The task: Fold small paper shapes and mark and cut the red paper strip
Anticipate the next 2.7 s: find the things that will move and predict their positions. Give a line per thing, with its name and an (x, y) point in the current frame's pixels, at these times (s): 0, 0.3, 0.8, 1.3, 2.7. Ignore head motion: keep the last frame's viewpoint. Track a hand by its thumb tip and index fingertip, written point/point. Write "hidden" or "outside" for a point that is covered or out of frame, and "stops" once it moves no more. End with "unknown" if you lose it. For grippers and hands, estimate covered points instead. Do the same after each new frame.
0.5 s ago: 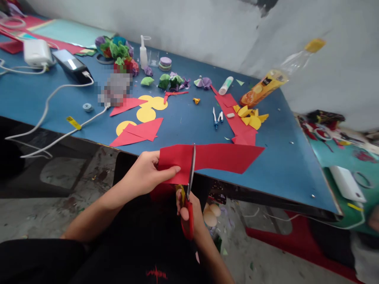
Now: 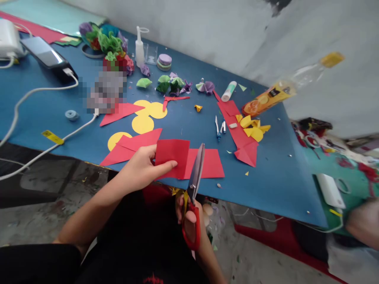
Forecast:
scissors with red and yellow handles: (191, 201) (192, 189) (215, 211) (271, 204) (260, 178)
small red paper square: (173, 157) (165, 151) (166, 152) (160, 145) (158, 224)
left hand: (177, 162)/(176, 159) (170, 151)/(170, 153) (166, 154)/(169, 151) (167, 158)/(168, 149) (161, 222)/(163, 221)

